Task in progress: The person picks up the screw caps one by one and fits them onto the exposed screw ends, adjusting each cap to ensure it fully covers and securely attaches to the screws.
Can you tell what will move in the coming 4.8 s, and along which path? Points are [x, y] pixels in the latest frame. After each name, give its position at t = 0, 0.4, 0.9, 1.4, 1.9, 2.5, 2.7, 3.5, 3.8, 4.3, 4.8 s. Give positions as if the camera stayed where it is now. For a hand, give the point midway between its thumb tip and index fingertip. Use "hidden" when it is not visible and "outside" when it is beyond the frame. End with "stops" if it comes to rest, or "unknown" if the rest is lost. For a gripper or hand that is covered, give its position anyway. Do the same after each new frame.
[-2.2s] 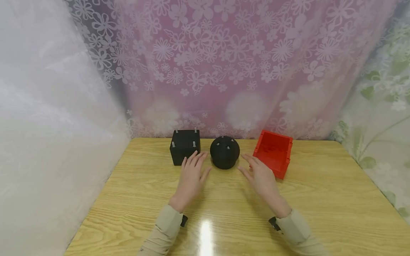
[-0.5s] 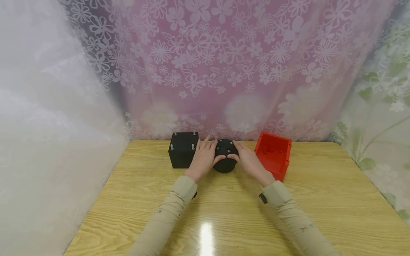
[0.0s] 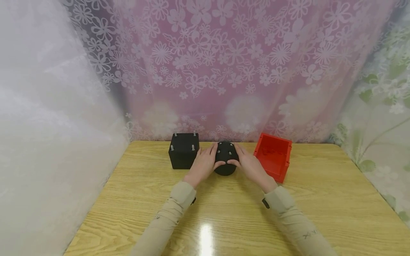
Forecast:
black sphere with protruding screws: [226, 158] [225, 158] [225, 161] [224, 166] [224, 168] [225, 167] [226, 168] [226, 172] [226, 174] stops
left hand: [225, 152] [225, 153] [225, 156] [224, 161] [224, 163] [225, 163] [225, 164] [225, 168] [225, 170] [226, 171] [227, 168]
right hand: [235, 152] [235, 153] [235, 156] [235, 161] [234, 163] [236, 163] [236, 164] [236, 167] [236, 169] stops

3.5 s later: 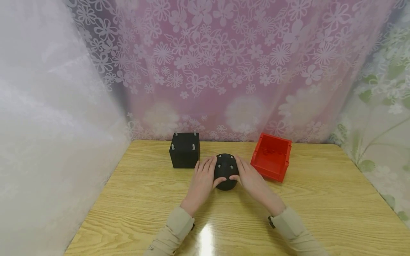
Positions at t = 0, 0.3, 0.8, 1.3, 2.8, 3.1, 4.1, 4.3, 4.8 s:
right hand: [236, 166] [236, 168] [237, 171] [237, 171] [266, 141] [267, 144] [270, 151] [270, 152] [267, 150]

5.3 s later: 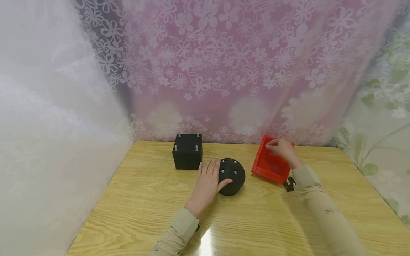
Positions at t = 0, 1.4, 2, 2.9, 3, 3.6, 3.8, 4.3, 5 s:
small red screw cap: hidden [255, 148] [239, 149] [225, 156] [224, 157] stops
right hand: [270, 146] [260, 145] [244, 148] [228, 155] [228, 155] [228, 158] [227, 158] [229, 154] [243, 147]

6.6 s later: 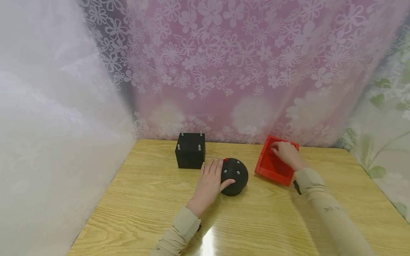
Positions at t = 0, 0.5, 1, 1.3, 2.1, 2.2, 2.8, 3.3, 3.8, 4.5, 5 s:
small red screw cap: hidden hidden hidden hidden hidden hidden [270, 148] [264, 151] [257, 151] [246, 154] [240, 157]
right hand: [275, 148] [277, 152] [276, 155] [276, 157] [274, 150] [274, 149] [274, 144] [269, 147] [262, 148] [250, 153] [245, 156]

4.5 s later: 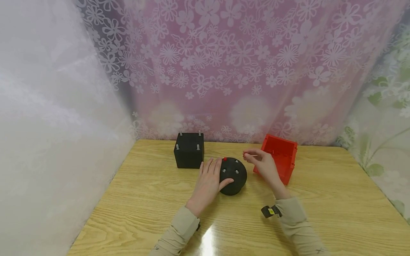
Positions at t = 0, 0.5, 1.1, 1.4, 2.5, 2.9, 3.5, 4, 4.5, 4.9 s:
small red screw cap: [244, 154] [238, 157] [237, 159] stops
right hand: [248, 153] [243, 155] [242, 156] [241, 158] [249, 150] [259, 145] [277, 139] [276, 148] [279, 152] [282, 151]

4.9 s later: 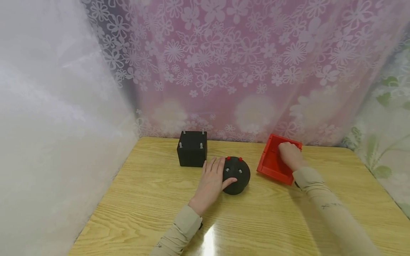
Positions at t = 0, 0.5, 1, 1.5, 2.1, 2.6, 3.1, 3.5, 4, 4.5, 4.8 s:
small red screw cap: hidden hidden hidden hidden [269, 149] [258, 152] [251, 153] [243, 155] [233, 161] [229, 166] [227, 168]
right hand: [286, 151] [283, 151] [278, 146] [279, 143] [273, 145] [264, 148] [255, 150] [248, 153] [238, 159] [232, 165] [232, 166]

